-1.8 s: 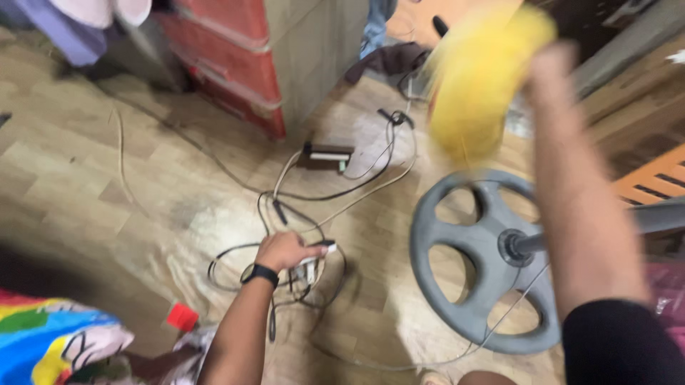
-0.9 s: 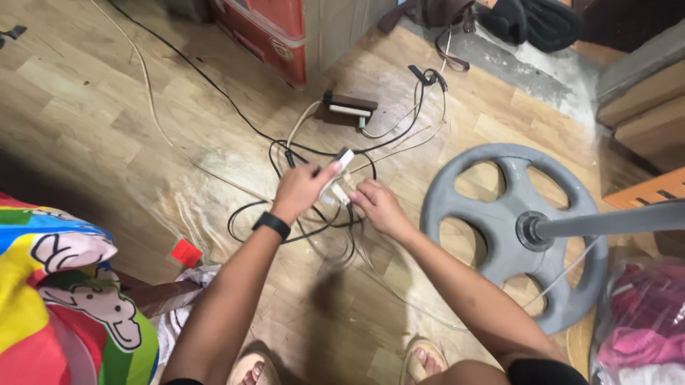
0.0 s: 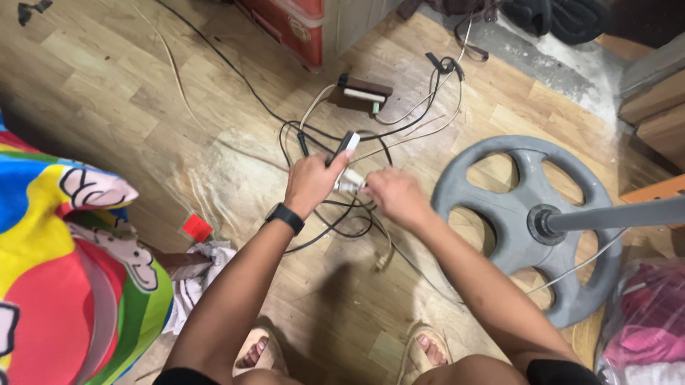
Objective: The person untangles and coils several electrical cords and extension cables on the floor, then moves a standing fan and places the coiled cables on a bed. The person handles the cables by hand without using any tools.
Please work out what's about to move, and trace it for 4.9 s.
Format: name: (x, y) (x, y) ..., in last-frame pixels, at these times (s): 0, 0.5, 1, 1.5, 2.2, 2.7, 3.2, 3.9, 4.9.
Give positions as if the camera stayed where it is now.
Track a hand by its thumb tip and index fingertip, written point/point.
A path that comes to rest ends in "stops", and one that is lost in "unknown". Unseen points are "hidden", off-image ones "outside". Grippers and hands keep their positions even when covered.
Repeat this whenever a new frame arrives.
white power strip with black cord: (345, 152) (286, 127) (396, 164) (429, 145) (461, 126) (443, 140) stops
cream power strip on brown block with cord: (364, 95) (364, 95) (364, 95) (364, 95) (364, 95) (366, 106) (370, 157) (379, 190) (368, 295)
cream cord with green plug: (376, 108) (376, 108) (376, 108) (376, 108) (376, 108) (377, 125) (391, 167) (400, 185) (396, 153)
thin gray cord with gray plug: (353, 187) (357, 235) (349, 224) (341, 213) (341, 213) (341, 213) (341, 213) (341, 213) hidden
left hand: (352, 153)/(330, 173) (298, 125)/(288, 152) (379, 157)/(370, 149) (318, 238)/(320, 209) (315, 194)/(321, 166) (295, 206)/(296, 204) (359, 193)/(367, 142) (376, 213)/(366, 185) (370, 299)/(347, 292)
right hand: (359, 194)/(372, 190) (377, 235)/(379, 228) (437, 155)/(429, 160) unknown

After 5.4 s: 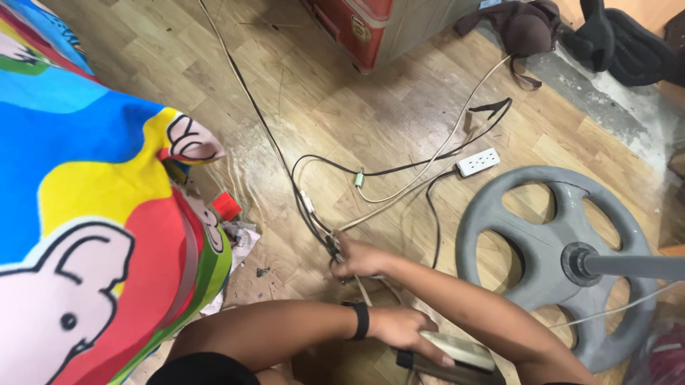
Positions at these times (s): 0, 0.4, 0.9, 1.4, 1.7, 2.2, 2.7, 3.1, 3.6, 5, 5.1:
cream power strip on brown block with cord: (455, 357) (418, 345) (480, 274) (484, 268) (482, 273) (488, 276) (485, 265) stops
white power strip with long beige cord: (260, 123) (260, 123) (260, 123) (294, 106) (292, 153) (260, 213) (264, 195) (439, 250) (236, 67) (242, 72) (242, 71)
left hand: (444, 364)/(425, 346) (424, 342)/(437, 312) (347, 211)/(349, 183) (354, 171)/(357, 158) (383, 245)/(380, 246) (448, 305)/(440, 309) (436, 234)/(420, 237) (376, 260)/(368, 250) (437, 317)/(436, 317) (318, 182)/(310, 165) (315, 180)/(307, 161)
right hand: (333, 274)/(334, 237) (417, 251)/(394, 231) (525, 223)/(518, 207) (525, 255)/(509, 246) (515, 222)/(511, 218) (446, 238)/(436, 231) (473, 237)/(471, 196) outside (452, 208)/(446, 208) (345, 159)/(338, 143) (344, 161)/(339, 149)

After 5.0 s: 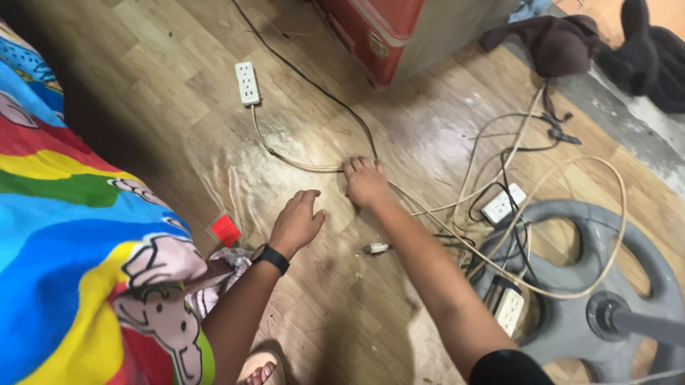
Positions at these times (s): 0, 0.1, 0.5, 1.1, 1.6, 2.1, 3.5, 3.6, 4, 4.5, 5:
white power strip with long beige cord: (247, 83) (247, 82) (247, 82) (382, 160) (338, 195) (399, 221) (336, 215) (392, 213) (387, 215) (286, 147) (374, 199)
left hand: (323, 211)/(316, 191) (320, 209)/(313, 186) (334, 212)/(326, 186) (361, 185)/(353, 184) (298, 129)/(314, 125) (385, 178)/(396, 162) (366, 177)/(373, 188) (386, 204)/(393, 217) (353, 170)/(357, 204) (238, 117)/(267, 130) (377, 182)/(376, 191)
right hand: (353, 182)/(346, 164) (352, 184)/(347, 170) (349, 195)/(346, 173) (458, 158)/(465, 154) (449, 220)/(456, 208) (433, 225)/(433, 219) (384, 249)/(392, 244) (391, 232)/(402, 224) (445, 193)/(459, 177) (441, 212)/(443, 209) (408, 207)/(403, 205)

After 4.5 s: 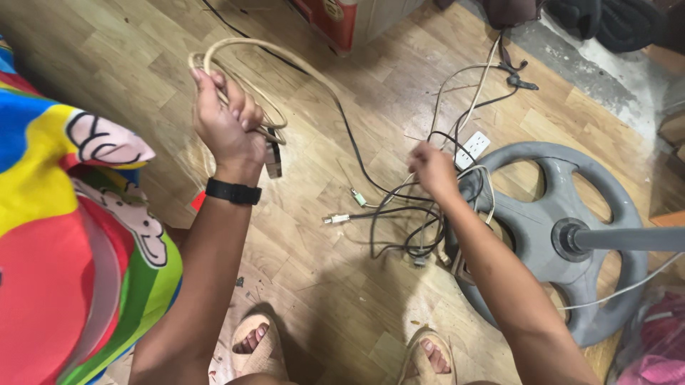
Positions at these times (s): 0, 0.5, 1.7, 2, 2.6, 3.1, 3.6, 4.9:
white power strip with long beige cord: (248, 107) (336, 145) (317, 120) (318, 128) (378, 158) (371, 151) (341, 131) (363, 138)
left hand: (190, 70)/(221, 81) (336, 126)/(339, 138) (300, 93)/(301, 115) (278, 83)/(291, 108) (345, 126)/(347, 151) (351, 128)/(359, 142) (333, 122)/(337, 129) (301, 108)/(313, 136)
right hand: (411, 164)/(413, 162) (369, 148)/(366, 148) (393, 143)/(418, 103) (408, 123)/(416, 113) (400, 137)/(401, 132) (382, 155)/(382, 157) (367, 191)/(373, 178) (426, 147)/(392, 146)

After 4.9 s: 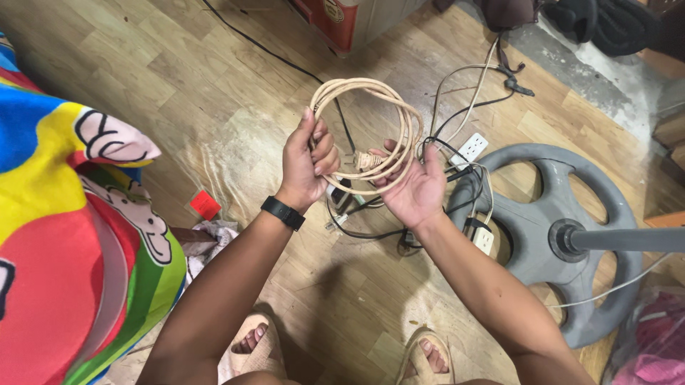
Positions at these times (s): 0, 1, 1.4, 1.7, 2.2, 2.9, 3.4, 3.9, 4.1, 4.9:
white power strip with long beige cord: (364, 139) (395, 149) (387, 171) (391, 184) (389, 190) (394, 200) (412, 201) (419, 219) (411, 213) (463, 240)
left hand: (303, 109)/(314, 137) (324, 119)/(334, 144) (330, 134)/(337, 154) (365, 161)/(373, 156) (354, 202)/(376, 178) (361, 175)/(376, 176) (372, 176)/(388, 172) (396, 188)/(402, 186) (375, 158)/(378, 167) (412, 180)/(410, 213)
right hand: (426, 148)/(393, 148) (403, 170)/(406, 136) (402, 189)/(398, 173) (410, 201)/(400, 194) (419, 187)/(412, 162) (413, 194)/(419, 181) (432, 212)/(440, 198) (424, 256)/(422, 239) (426, 269)/(418, 252) (447, 277)/(452, 228)

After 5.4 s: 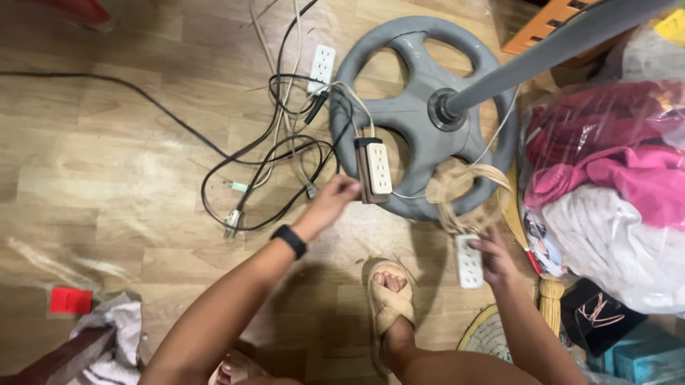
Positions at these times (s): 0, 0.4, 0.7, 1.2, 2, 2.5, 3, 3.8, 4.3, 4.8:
cream power strip on brown block with cord: (376, 169) (376, 169) (376, 169) (376, 169) (376, 169) (376, 169) (318, 80) (201, 158) outside (203, 225)
white power strip with long beige cord: (469, 225) (479, 253) (465, 267) (465, 267) (465, 267) (465, 267) (465, 267) (465, 267) (465, 267) hidden
thin gray cord with gray plug: (310, 191) (310, 191) (310, 191) (325, 222) outside (87, 165) (87, 165) (87, 165) (87, 165) hidden
left hand: (356, 186)/(356, 185) (333, 186)/(331, 183) (286, 183)/(282, 172) (244, 226)/(227, 188) (94, 211)/(113, 220) (51, 245)/(79, 244) (170, 155)/(165, 142) (146, 174)/(183, 203) outside (185, 174)/(212, 195)
right hand: (472, 244)/(476, 218) (480, 256)/(499, 257) (423, 198)/(443, 175) (312, 174)/(315, 170) outside (368, 86)/(345, 76) (345, 3)/(346, 16) (206, 172)/(179, 139) (319, 109)/(322, 105) (193, 166)/(206, 155)

